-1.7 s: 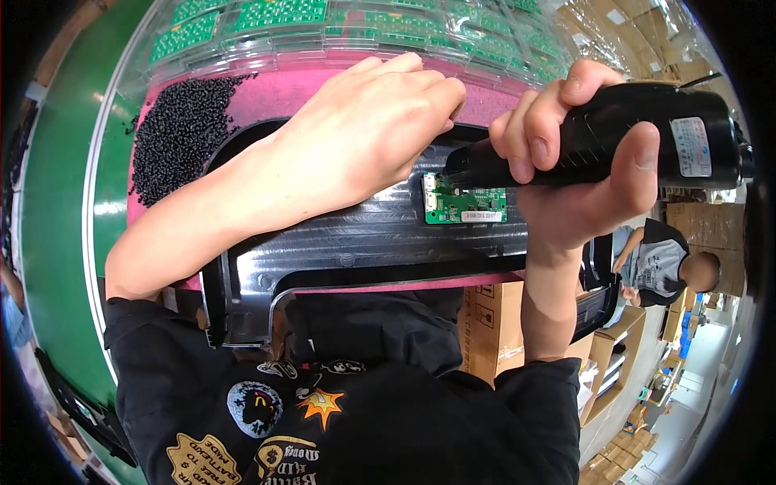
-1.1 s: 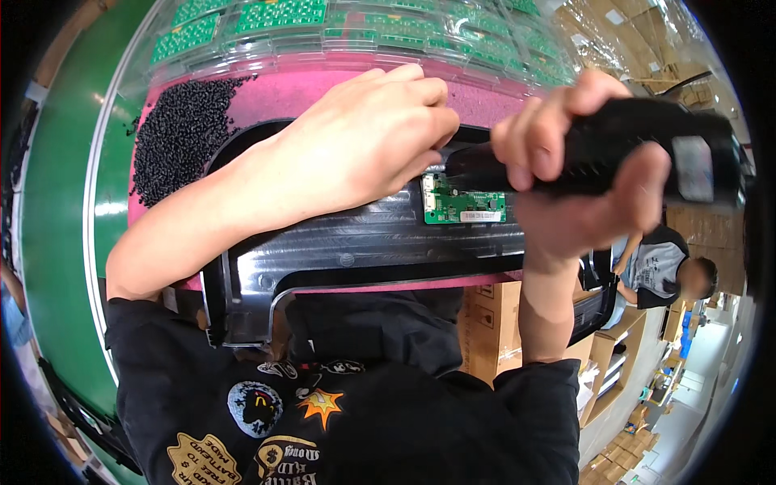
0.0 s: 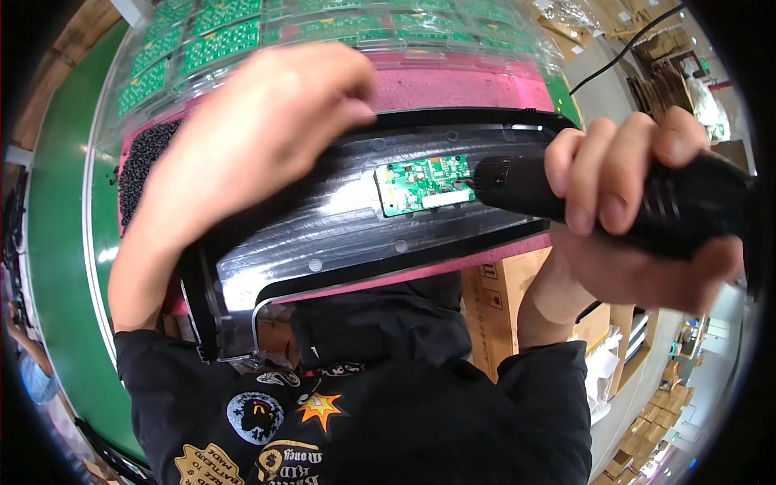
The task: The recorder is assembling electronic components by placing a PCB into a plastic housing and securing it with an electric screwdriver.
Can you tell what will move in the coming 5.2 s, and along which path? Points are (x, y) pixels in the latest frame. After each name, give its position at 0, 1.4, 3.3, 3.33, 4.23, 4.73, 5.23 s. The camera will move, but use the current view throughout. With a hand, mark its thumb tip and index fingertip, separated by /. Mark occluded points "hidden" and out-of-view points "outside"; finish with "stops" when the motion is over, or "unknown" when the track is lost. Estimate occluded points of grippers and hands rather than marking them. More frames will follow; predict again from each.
black electric screwdriver: (618, 198) (600, 180) (586, 250) (585, 250) (546, 179) (550, 165) (503, 83)
black plastic housing with circuit board: (358, 212) (358, 212) (358, 212) (358, 212) (317, 254) (327, 246) (356, 214)
left hand: (337, 118)/(346, 92) (337, 117)/(341, 101) (399, 201)/(402, 182) (399, 202)/(402, 183) (349, 123)/(366, 88) (355, 134)/(375, 117) (349, 127)/(362, 99)
right hand: (716, 318)/(668, 141) (717, 205)/(643, 125) (686, 420)/(721, 262) (684, 423)/(720, 261) (598, 236)/(460, 121) (656, 228)/(470, 108) (595, 82)/(565, 70)

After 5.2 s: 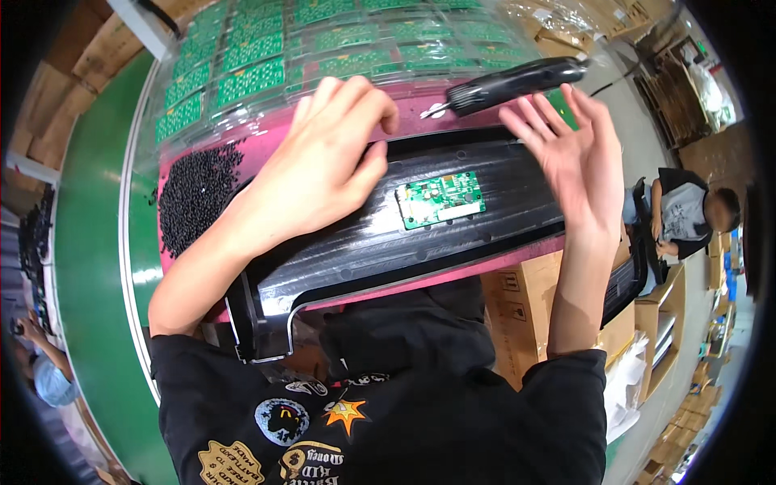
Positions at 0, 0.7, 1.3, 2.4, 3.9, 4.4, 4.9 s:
black plastic housing with circuit board: (382, 224) (443, 200) (84, 258) (87, 300) stops
black plastic housing: (622, 281) (607, 287) (612, 283) (573, 178) (435, 249) stops
green circuit board: hidden hidden hidden (253, 83) (503, 131) (455, 206) (453, 208)
left hand: (373, 151)/(382, 127) (202, 241)/(200, 232) (89, 336)/(82, 309) (242, 85)/(243, 56) (454, 152)/(471, 65) (406, 237)/(415, 185) (404, 239)/(413, 186)
right hand: (578, 90)/(556, 84) (578, 281)/(593, 294) (583, 279)/(589, 292) (630, 278)/(634, 274) (524, 179)/(553, 107) (490, 224)/(487, 178) (488, 225)/(487, 180)

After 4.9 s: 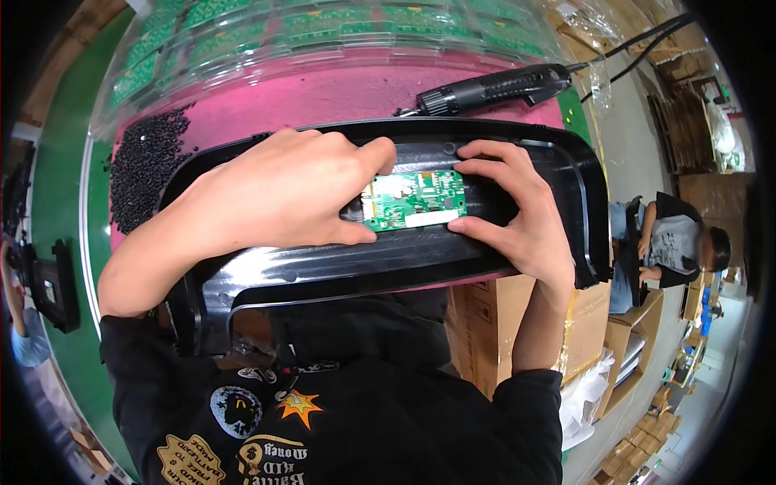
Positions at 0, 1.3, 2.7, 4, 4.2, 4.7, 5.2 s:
black electric screwdriver: (491, 91) (501, 82) (609, 245) (525, 290) (520, 288) (507, 281) (605, 191)
green circuit board: (415, 200) (395, 205) stops
bunch of small black screws: hidden (162, 128) (401, 205) (416, 194) (420, 196) (405, 197) (451, 181)
left hand: (354, 227)/(373, 165) (158, 137)/(159, 124) (390, 180)/(402, 154) (380, 194)/(389, 175) (379, 190)/(388, 172) (375, 200)/(383, 175) (353, 166)/(382, 160)
right hand: (459, 224)/(466, 170) (534, 51)/(545, 46) unknown

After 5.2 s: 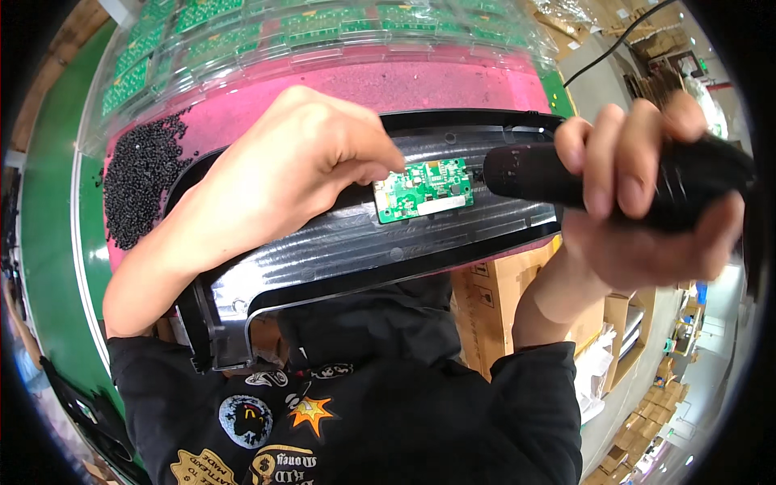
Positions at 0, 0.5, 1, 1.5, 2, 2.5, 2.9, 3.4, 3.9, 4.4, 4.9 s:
black electric screwdriver: (612, 178) (598, 120) (573, 82) (586, 172) (576, 173) (518, 104) (452, 72) (558, 163) (570, 196) (565, 200) (605, 208)
black plastic housing: (364, 230) (364, 230) (364, 230) (364, 230) (364, 230) (344, 228) (334, 226) (348, 238) stops
bunch of small black screws: (475, 176) (459, 171) (443, 167) (429, 164) (409, 157) (405, 163) (402, 168) (398, 173) (409, 183) (408, 182) (465, 203)
left hand: (364, 167)/(394, 159) (354, 184)/(391, 172) (317, 192)/(380, 178) (371, 178)/(411, 152) (386, 162)/(430, 125) (351, 110)/(396, 80) (340, 101)/(384, 58) (379, 172)/(439, 123) (400, 186)/(450, 136) (402, 194)/(438, 142) (381, 153)/(384, 138)
right hand: (729, 260)/(683, 130) (652, 101)/(573, 59) (610, 60)/(536, 50) (746, 249)/(714, 148) (731, 305)/(717, 166) (650, 116)/(492, 39) (457, 55)/(373, 48) (744, 240)/(686, 117) (729, 331)/(713, 184) (711, 348)/(712, 193) (722, 265)/(663, 157)

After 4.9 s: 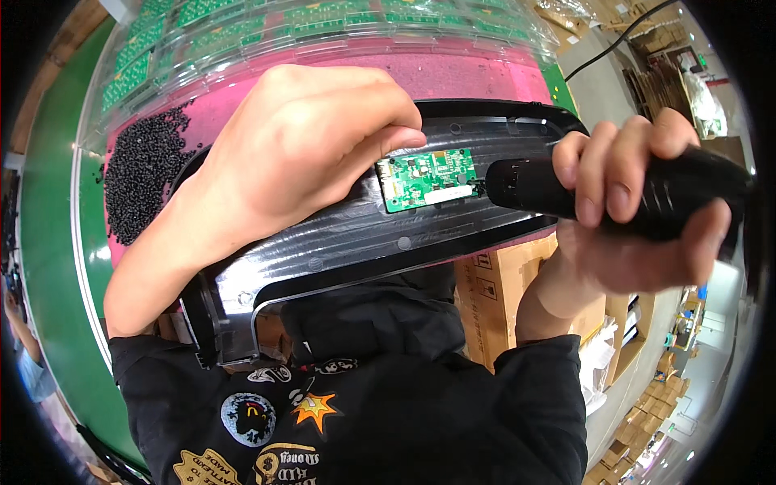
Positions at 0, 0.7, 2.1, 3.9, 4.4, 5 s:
black electric screwdriver: (612, 190) (602, 143) (614, 168) (578, 177) (565, 195) (539, 102)
black plastic housing: (364, 221) (368, 214) (368, 212) (345, 234) (322, 234) (339, 223)
left hand: (391, 140)/(395, 125) (397, 125)/(386, 118) (389, 124)/(367, 125) (414, 171)/(398, 106) (370, 84)/(374, 59) (370, 102)/(378, 72)
right hand: (725, 244)/(666, 141) (644, 126)/(577, 95) (687, 163)/(619, 108) (680, 200)/(551, 101) (588, 285)/(488, 143) (585, 37)/(508, 30)

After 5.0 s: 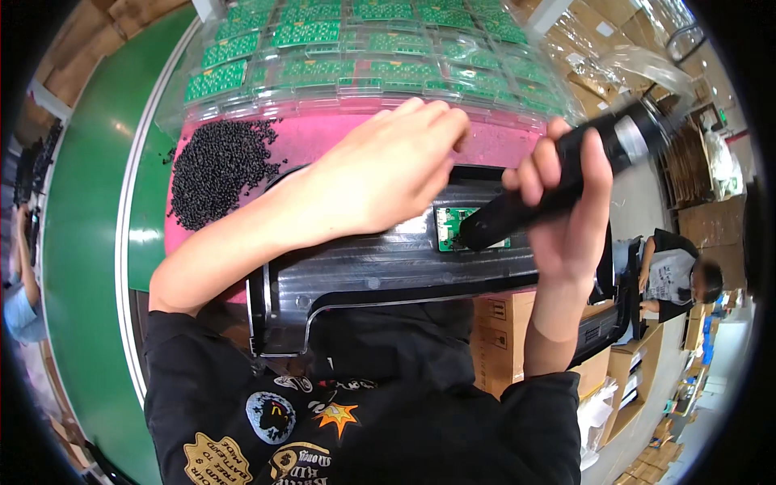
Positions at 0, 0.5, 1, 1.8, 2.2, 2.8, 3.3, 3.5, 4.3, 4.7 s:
black electric screwdriver: (564, 173) (513, 141) stops
black plastic housing: (406, 249) (445, 239) (83, 115) (78, 243) (76, 267) stops
black plastic housing: (600, 327) (600, 327) (588, 319) (642, 241) (461, 233) (421, 242) (416, 235) (407, 237) (453, 268) (453, 268)
green circuit board: (458, 228) (455, 229) (64, 105) (66, 257) (60, 268) (60, 268) (60, 268) (60, 268) hidden hidden
green circuit board: hidden hidden hidden (304, 37) (304, 37) (304, 37) (297, 35) outside (475, 237) (473, 223)
left hand: (444, 161)/(453, 140) (334, 188)/(331, 167) (65, 298)/(52, 287) (67, 267)/(72, 265) (189, 175)/(192, 132) (395, 182)/(374, 169) (388, 191)/(367, 169) (372, 182)/(355, 146) (424, 264)/(441, 214) (428, 251)/(442, 198)
right hand: (596, 132)/(547, 123) (658, 254)/(667, 237) (560, 304)/(571, 321) (591, 320)/(595, 313) (591, 301)/(593, 293) (523, 111)/(537, 134) (305, 46)/(294, 2) outside (507, 263)/(507, 210) (505, 245)/(507, 198)

